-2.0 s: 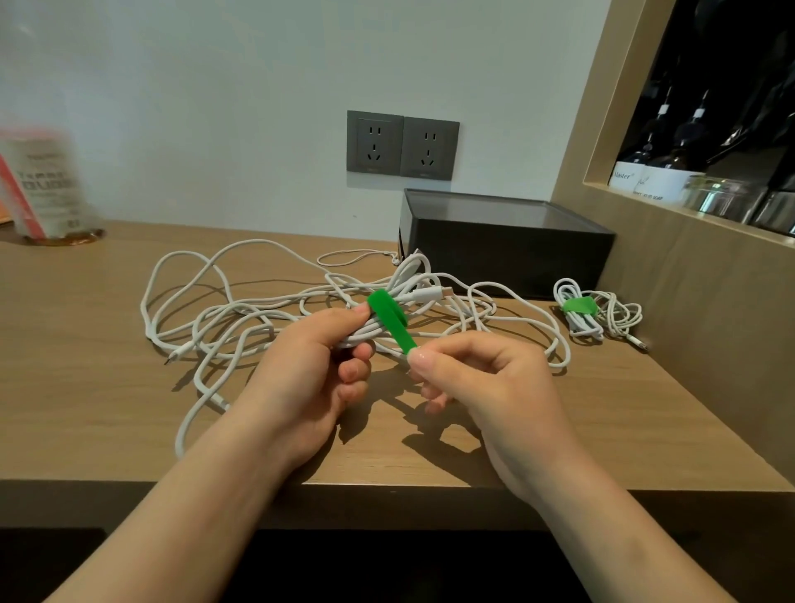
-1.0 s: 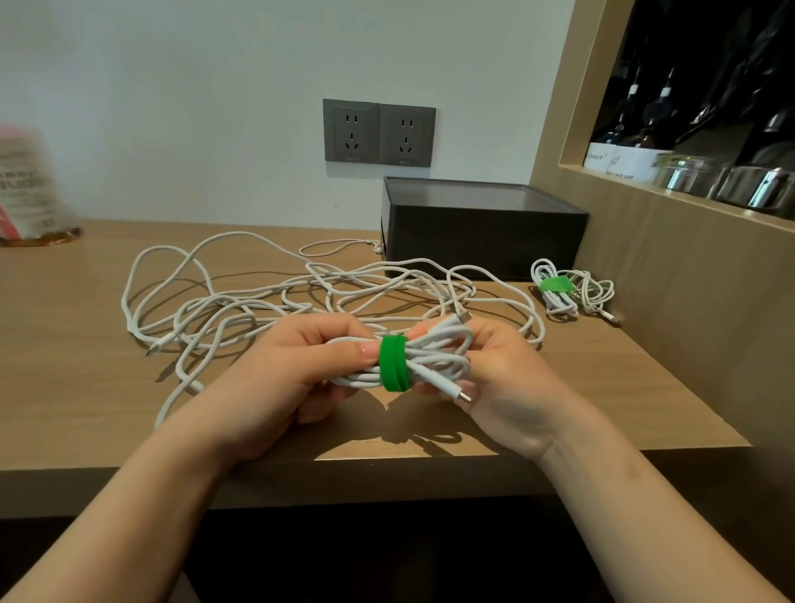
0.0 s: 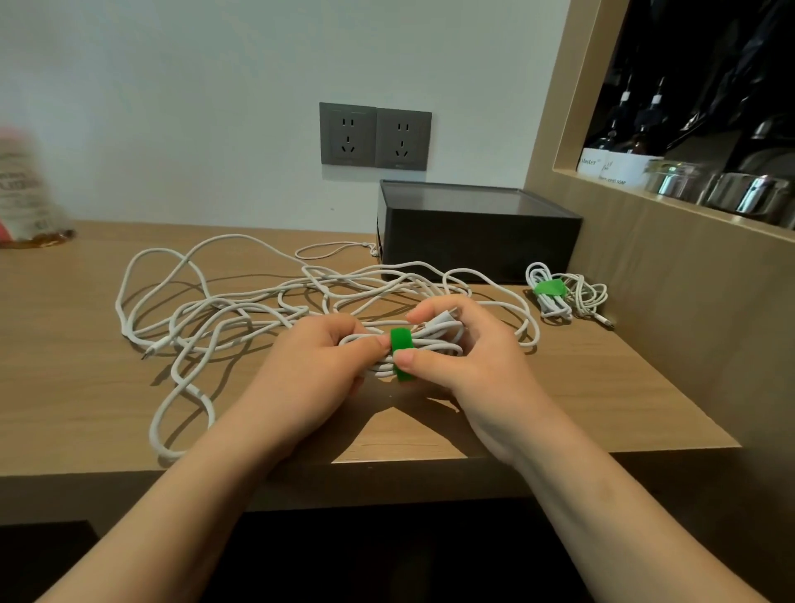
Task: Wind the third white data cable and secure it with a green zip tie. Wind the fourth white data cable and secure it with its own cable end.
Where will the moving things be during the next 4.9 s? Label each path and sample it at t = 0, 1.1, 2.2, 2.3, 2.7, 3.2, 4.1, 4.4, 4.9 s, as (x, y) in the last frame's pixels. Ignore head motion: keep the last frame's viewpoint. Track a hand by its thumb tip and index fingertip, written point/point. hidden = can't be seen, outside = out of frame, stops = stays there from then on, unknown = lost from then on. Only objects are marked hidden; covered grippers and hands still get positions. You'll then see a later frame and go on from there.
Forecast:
coiled white cable with green tie: (402, 348) (608, 312) (613, 328) stops
long white data cable: (292, 298) (292, 298) (390, 308) (388, 308) (360, 309) (364, 333) (343, 334) (344, 335) (357, 332)
left hand: (387, 328)/(383, 360) (485, 335)/(496, 340) (417, 335)/(428, 326) (414, 338)/(426, 330) (381, 336)/(374, 311) (351, 324)/(357, 335) (248, 283)/(259, 280) (257, 312)/(270, 299) (293, 291)/(305, 302)
right hand: (386, 358)/(402, 320) (606, 294)/(622, 295) (431, 366)/(418, 328) (439, 356)/(427, 338) (414, 337)/(405, 279) (441, 339)/(452, 347) (479, 336)/(436, 336) (426, 322)/(394, 315) (397, 352)/(378, 348)

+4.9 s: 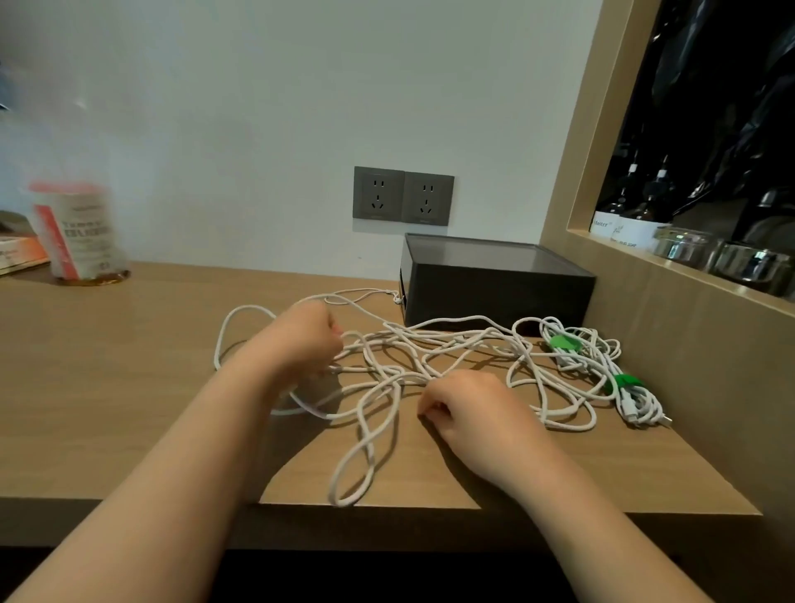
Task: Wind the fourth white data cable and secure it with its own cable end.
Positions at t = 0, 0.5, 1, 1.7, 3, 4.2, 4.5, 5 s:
long white data cable: (385, 379) (349, 338) (391, 322) (431, 303) (438, 306) (410, 322) (417, 322) (411, 297)
left hand: (326, 337)/(336, 348) (315, 282)/(318, 257) (333, 238)/(333, 228) (344, 186)/(345, 172) (384, 257)/(393, 260) (329, 234)/(364, 242) (309, 230)/(354, 247) (383, 234)/(376, 223)
right hand: (421, 399)/(402, 395) (353, 338)/(350, 305) (438, 339)/(468, 366) (487, 359)/(511, 372) (476, 247)/(469, 240) (405, 319)/(403, 337) (424, 320)/(433, 342) (426, 304)/(418, 324)

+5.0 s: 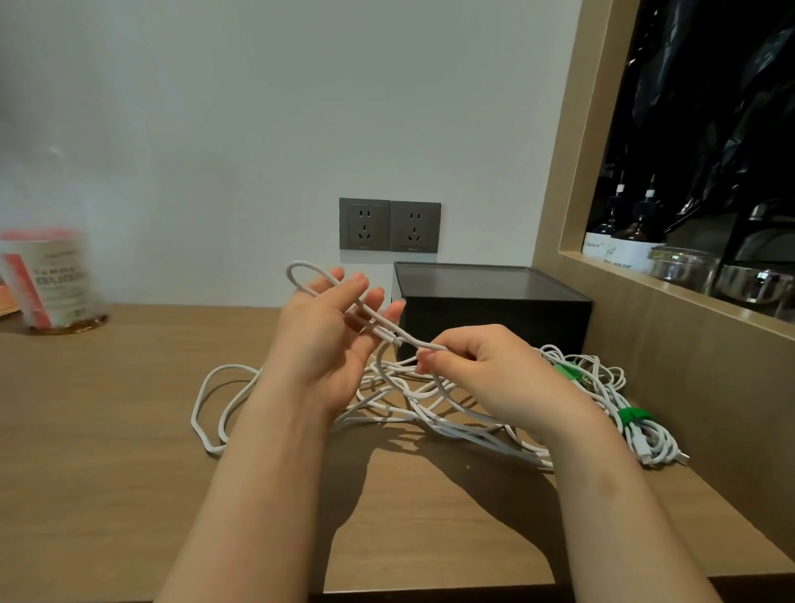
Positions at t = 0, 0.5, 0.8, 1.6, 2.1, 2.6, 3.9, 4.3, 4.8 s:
long white data cable: (397, 342) (399, 348) (413, 336) (418, 328) (405, 315) (342, 338) (369, 311) (377, 319) (391, 342)
left hand: (365, 274)/(358, 262) (337, 263)/(357, 282) (382, 268)/(373, 288) (431, 361)/(419, 334) (418, 314)/(422, 335) (319, 237)/(334, 262) (328, 274)/(305, 295) (325, 291)/(320, 304) (402, 268)/(428, 348)
right hand: (414, 346)/(408, 368) (427, 332)/(430, 348) (458, 315)/(444, 305) (444, 307)/(442, 267) (444, 319)/(429, 343) (450, 389)/(456, 402) (524, 259)/(519, 278) (487, 297)/(496, 279) (416, 327)/(394, 285)

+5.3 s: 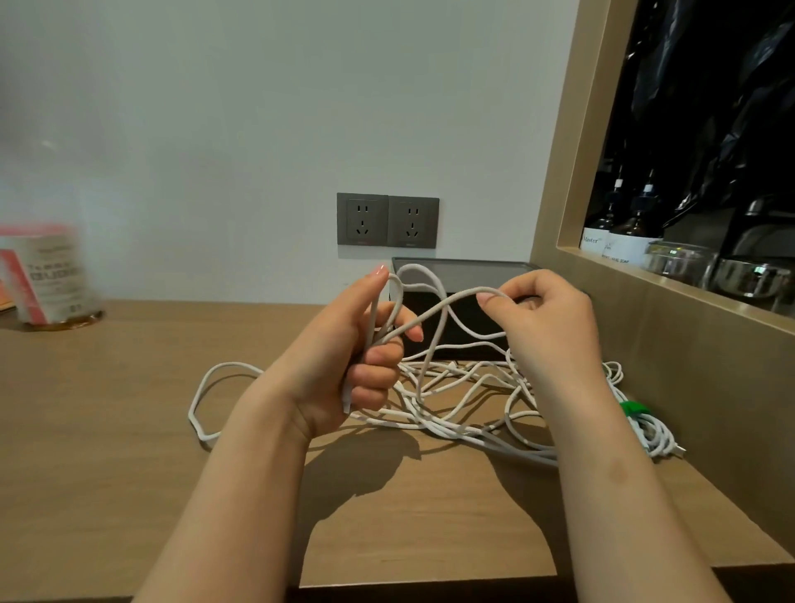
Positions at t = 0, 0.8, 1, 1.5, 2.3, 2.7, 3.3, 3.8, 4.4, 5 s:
long white data cable: (391, 329) (387, 317) (375, 312) (341, 319) (310, 341) (333, 326) (417, 341) (407, 347) (417, 351) (430, 354)
left hand: (397, 263)/(420, 335) (399, 261)/(404, 318) (396, 260)/(402, 292) (324, 268)/(350, 293) (275, 265)/(282, 291) (352, 276)/(348, 295) (474, 370)/(453, 356) (441, 319)/(442, 343) (465, 331)/(459, 350) (480, 375)/(474, 376)
right hand: (482, 284)/(487, 293) (447, 287)/(444, 298) (422, 304)/(411, 306) (410, 327)/(407, 353) (482, 318)/(501, 340) (486, 276)/(480, 304) (464, 280)/(462, 293) (468, 269)/(466, 285) (463, 284)/(456, 295) (453, 295)/(450, 302)

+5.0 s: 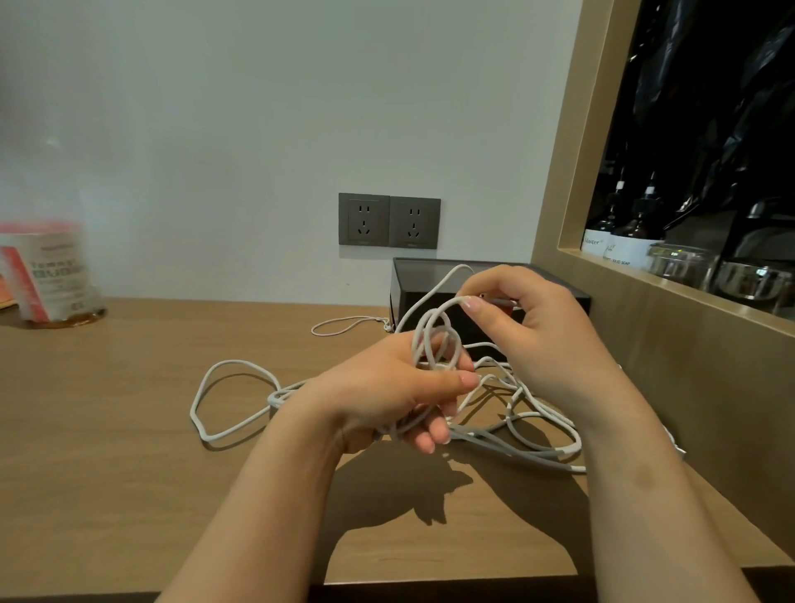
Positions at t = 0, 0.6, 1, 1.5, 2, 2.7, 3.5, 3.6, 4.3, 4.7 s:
long white data cable: (431, 354) (387, 323) (351, 311) (332, 314) (314, 316) (311, 327) (416, 338) (416, 338) (420, 339) (395, 332)
left hand: (480, 375)/(474, 377) (406, 277)/(411, 318) (340, 250)/(377, 306) (343, 265)/(356, 289) (291, 259)/(320, 279) (298, 254)/(304, 289) (457, 348)/(439, 373) (452, 338)/(437, 370) (455, 338)/(440, 365) (445, 332)/(404, 366)
right hand: (454, 296)/(451, 302) (483, 281)/(500, 306) (466, 283)/(444, 274) (399, 332)/(379, 328) (435, 339)/(456, 359) (444, 302)/(427, 333) (496, 264)/(495, 269) (499, 265)/(496, 268) (475, 262)/(481, 236) (487, 287)/(460, 287)

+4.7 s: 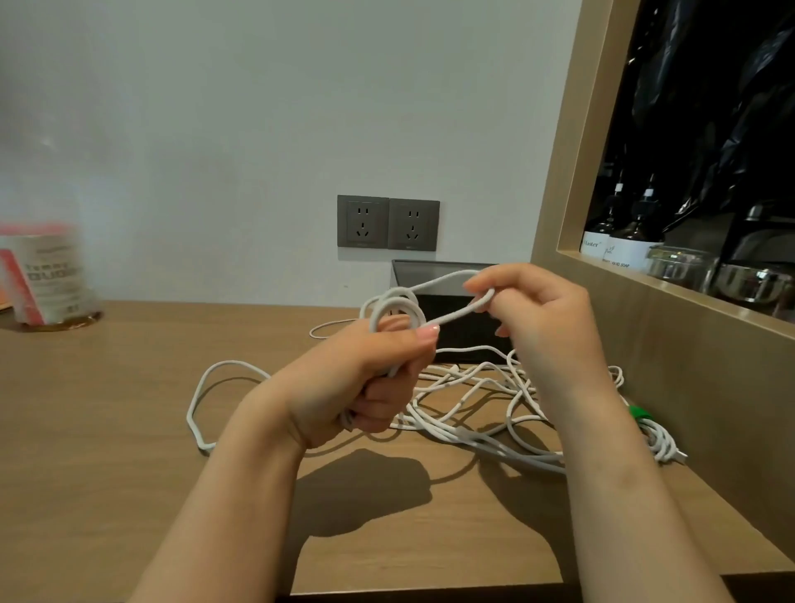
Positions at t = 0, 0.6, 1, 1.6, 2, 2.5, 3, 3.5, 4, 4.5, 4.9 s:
long white data cable: (395, 336) (330, 315) (353, 313) (328, 320) (330, 316) (311, 326) (306, 328) (290, 321) (303, 319) (298, 327) (310, 340)
left hand: (445, 336)/(404, 370) (364, 263)/(363, 306) (324, 229)/(384, 279) (325, 257)/(346, 279) (358, 271)/(350, 269) (308, 265)/(319, 272) (303, 265)/(312, 280) (294, 253)/(288, 289) (318, 251)/(304, 286) (288, 266)/(275, 305) (341, 270)/(343, 271)
right hand: (487, 290)/(460, 290) (546, 242)/(531, 244) (427, 283)/(419, 283) (348, 360)/(334, 354) (353, 346)/(348, 346) (376, 371)/(391, 377) (446, 347)/(458, 360) (445, 331)/(458, 354) (472, 294)/(472, 288) (402, 381)/(395, 364) (426, 333)/(416, 339)

